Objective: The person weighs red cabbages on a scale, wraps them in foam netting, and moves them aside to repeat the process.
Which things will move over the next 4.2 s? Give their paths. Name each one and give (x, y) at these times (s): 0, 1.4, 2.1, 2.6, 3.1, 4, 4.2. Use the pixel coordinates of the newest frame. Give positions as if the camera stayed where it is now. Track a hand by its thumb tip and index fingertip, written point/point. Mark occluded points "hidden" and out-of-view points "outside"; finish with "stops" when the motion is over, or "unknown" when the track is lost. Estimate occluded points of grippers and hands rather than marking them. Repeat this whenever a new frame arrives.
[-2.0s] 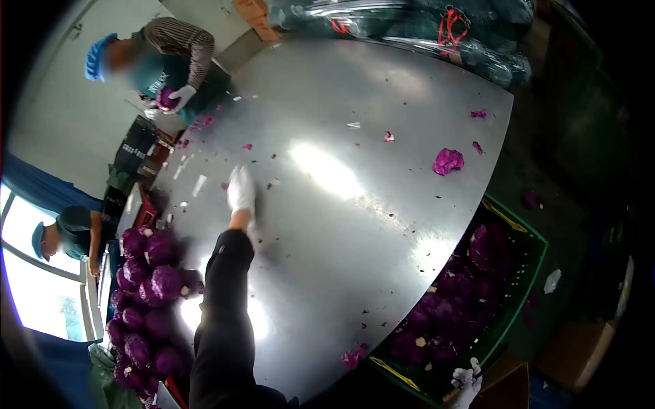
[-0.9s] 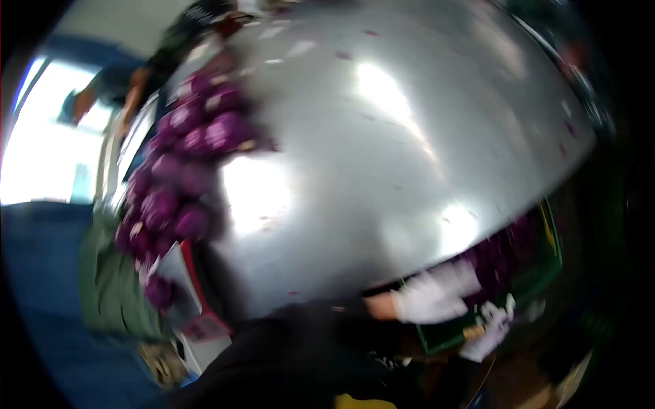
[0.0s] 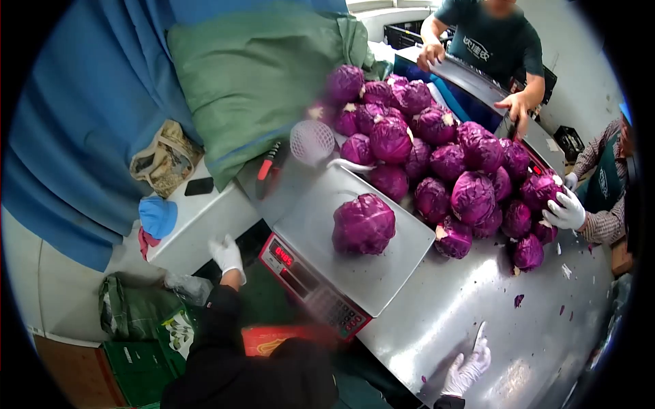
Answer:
left hand: (226, 236)/(215, 233) (362, 1)/(362, 16) (352, 68)/(340, 47) (351, 74)/(342, 55) (359, 69)/(349, 49) (357, 39)/(369, 52) (392, 77)/(400, 87)
right hand: (464, 359)/(487, 342) (395, 315)/(425, 294) unknown

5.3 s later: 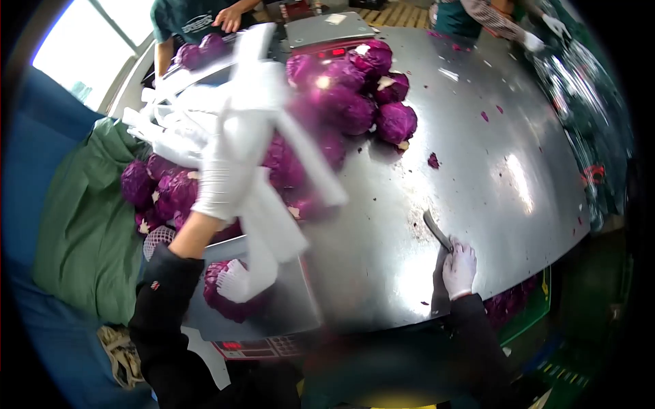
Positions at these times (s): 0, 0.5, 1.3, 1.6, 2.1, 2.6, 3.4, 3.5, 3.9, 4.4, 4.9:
knife with yellow handle: (444, 240) (472, 229) (475, 234) stops
red cabbage with ruffled leaves: (230, 291) (230, 291) (230, 291) (230, 291) (230, 291) (230, 291) (250, 292) (250, 290) (258, 288) (247, 298) (247, 298)
small red cabbage: (339, 78) (339, 78) (339, 78) (339, 78) (339, 78) (339, 78) (339, 78) (339, 78) (339, 78) (339, 78) (370, 88)
large bunch of white foam sleeves: (179, 123) (179, 123) (179, 123) (179, 123) (179, 123) (174, 137) (179, 137) stops
small bunch of white foam sleeves: (261, 164) (381, 192) (386, 179) stops
white foam net sleeve: hidden hidden hidden hidden hidden hidden (426, 229) (429, 234) (459, 250) (465, 254) (491, 252)
white foam net sleeve: hidden (391, 164) (405, 163) stops
left hand: (256, 148)/(244, 110) (391, 209)/(388, 169) (188, 339)/(168, 321) (185, 308)/(172, 294) (194, 218)/(166, 187) (186, 149)/(188, 129) (260, 318)/(254, 262) (259, 312)/(252, 260) (262, 300)/(250, 244) (352, 108)/(340, 64) (405, 107)/(366, 73)
right hand: (450, 258)/(455, 236) (475, 247)/(481, 228) (351, 271)/(335, 258) (365, 251)/(358, 245) (366, 275)/(344, 259) (383, 238)/(388, 230) (423, 222)/(418, 205) (426, 224)/(420, 208) (455, 234)/(449, 215) (458, 232)/(457, 232) (488, 234)/(485, 220)

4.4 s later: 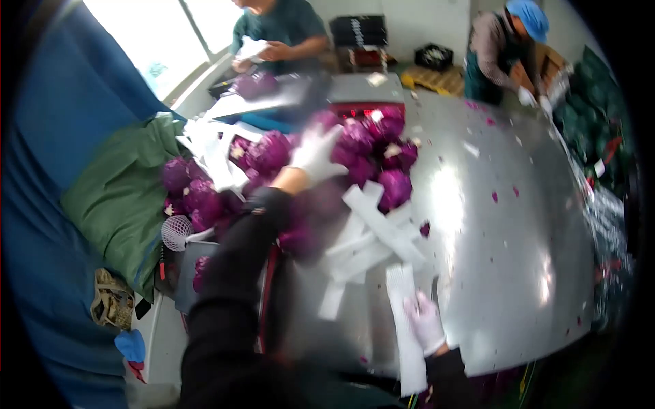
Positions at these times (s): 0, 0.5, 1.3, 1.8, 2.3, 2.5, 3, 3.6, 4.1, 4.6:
red cabbage with ruffled leaves: (204, 274) (204, 274) (373, 341) (391, 345) (393, 340) (399, 336) (396, 345) stops
small red cabbage: (354, 138) (352, 155) (218, 276) (217, 273) (359, 310) (357, 314) (354, 317) (342, 323) stops
white foam net sleeve: (406, 325) (428, 331) (389, 366) (409, 372) (414, 355) (416, 353) (417, 358) (398, 358) (384, 399) (371, 395)
left hand: (340, 169)/(337, 130) (359, 177)/(345, 142) (238, 289)/(214, 246) (226, 283)/(223, 244) (365, 329)/(370, 288) (360, 322)/(369, 286) (343, 303)/(339, 283) (368, 336)/(376, 338) (395, 349)/(400, 340) (383, 334)/(387, 336)
right hand: (405, 302)/(407, 303) (429, 312)/(433, 298) (385, 341)/(405, 316) (406, 345)/(422, 323) (397, 342)/(414, 312) (404, 335)/(418, 309) (435, 332)/(430, 322) (437, 360)/(430, 354) (423, 387)/(406, 381) (406, 359)/(405, 355)

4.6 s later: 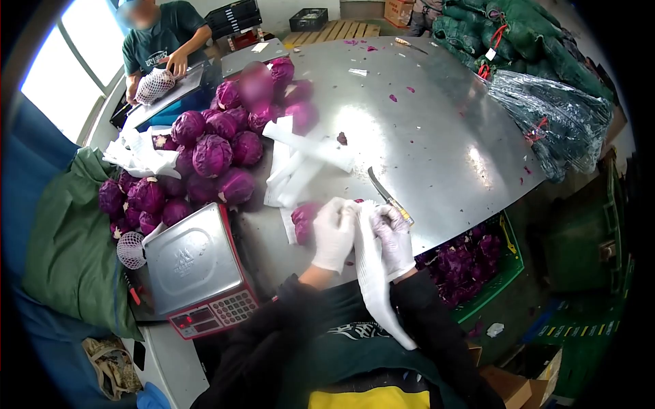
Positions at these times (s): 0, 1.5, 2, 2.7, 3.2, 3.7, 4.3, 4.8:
red cabbage with ruffled leaves: (360, 210) (364, 226) (362, 227) (367, 222) (364, 230) (250, 83) (209, 76) (206, 83)
small red cabbage: (309, 222) (318, 224) (319, 223) (327, 221) (324, 224) (217, 102) (185, 94) (183, 103)
white foam net sleeve: (374, 268) (339, 211) (339, 217) (344, 212) (342, 223) (231, 90) (196, 80) (193, 88)
left hand: (346, 204)/(351, 206) (294, 199)/(305, 198) (298, 204)/(307, 207) (304, 243)/(312, 230) (327, 238)/(317, 206) (210, 99)/(205, 81) (181, 81)/(177, 82) (174, 88)/(174, 88)
right hand: (378, 212)/(375, 211) (382, 202)/(375, 203) (382, 204)/(369, 207) (379, 231)/(366, 204) (362, 256)/(380, 217) (251, 95)/(258, 79) (201, 70)/(208, 65) (201, 79)/(205, 77)

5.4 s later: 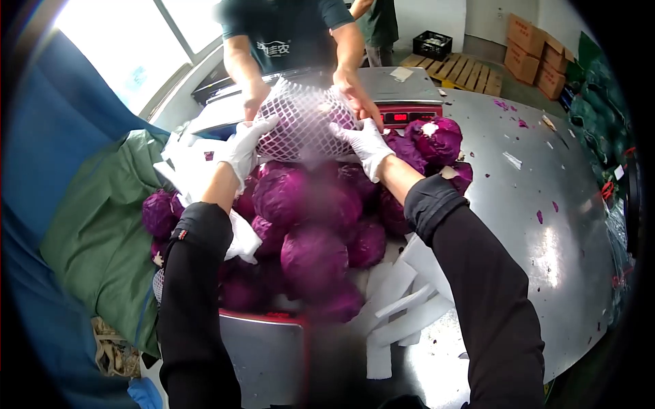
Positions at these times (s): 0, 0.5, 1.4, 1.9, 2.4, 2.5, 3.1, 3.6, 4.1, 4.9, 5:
red cabbage with ruffled leaves: (330, 125) (275, 85) (275, 85) (275, 85) hidden hidden hidden hidden hidden hidden hidden
small red cabbage: (280, 128) (238, 89) (238, 89) (238, 89) hidden hidden hidden hidden hidden hidden hidden
large red cabbage: (314, 259) (314, 259) (371, 289) (462, 360) outside outside outside outside outside outside outside
small red cabbage with pale stem: hidden (333, 207) (364, 181) (409, 332) (411, 305) stops
white foam net sleeve: (305, 123) (249, 91) (249, 91) (249, 91) (249, 91) hidden hidden hidden hidden hidden hidden
left hand: (275, 120)/(268, 122) (242, 136)/(223, 117) (374, 216)/(372, 151) (402, 354)/(433, 317) outside/(424, 385) outside/(422, 394) outside outside outside outside outside
right hand: (327, 123)/(344, 118) (305, 161)/(330, 134) (404, 274)/(379, 262) (491, 359)/(479, 337) (476, 395)/(441, 381) (469, 403)/(435, 388) outside outside/(408, 408) outside/(427, 400) (484, 405)/(457, 384) unknown

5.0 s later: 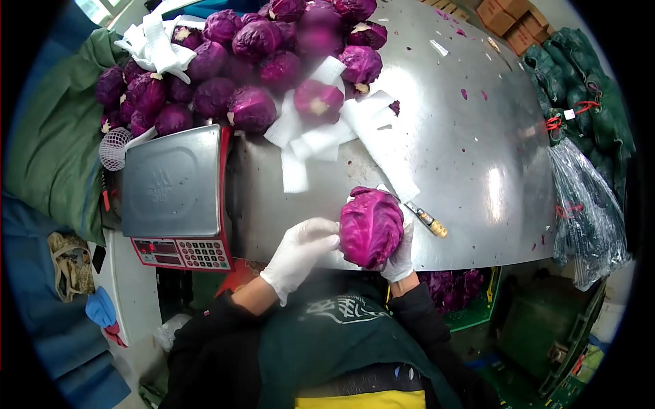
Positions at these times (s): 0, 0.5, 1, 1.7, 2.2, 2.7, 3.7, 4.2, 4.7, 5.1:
large red cabbage: (370, 228) (395, 236) (399, 239) (410, 237) (390, 239) (374, 238) (341, 218) (175, 183) (154, 173) (148, 175)
white foam net sleeve: (381, 150) (381, 150) (381, 150) (381, 150) (381, 150) (381, 150) (381, 150) (381, 150) (368, 143) (384, 50)
left hand: (334, 238)/(340, 231) (371, 253)/(367, 245) (366, 258)/(362, 251) (356, 236)/(353, 222) (357, 244)/(365, 226) (315, 191)/(314, 189) (350, 244)/(316, 189) (179, 200)/(155, 161) (166, 198)/(135, 145) (164, 192)/(137, 147)

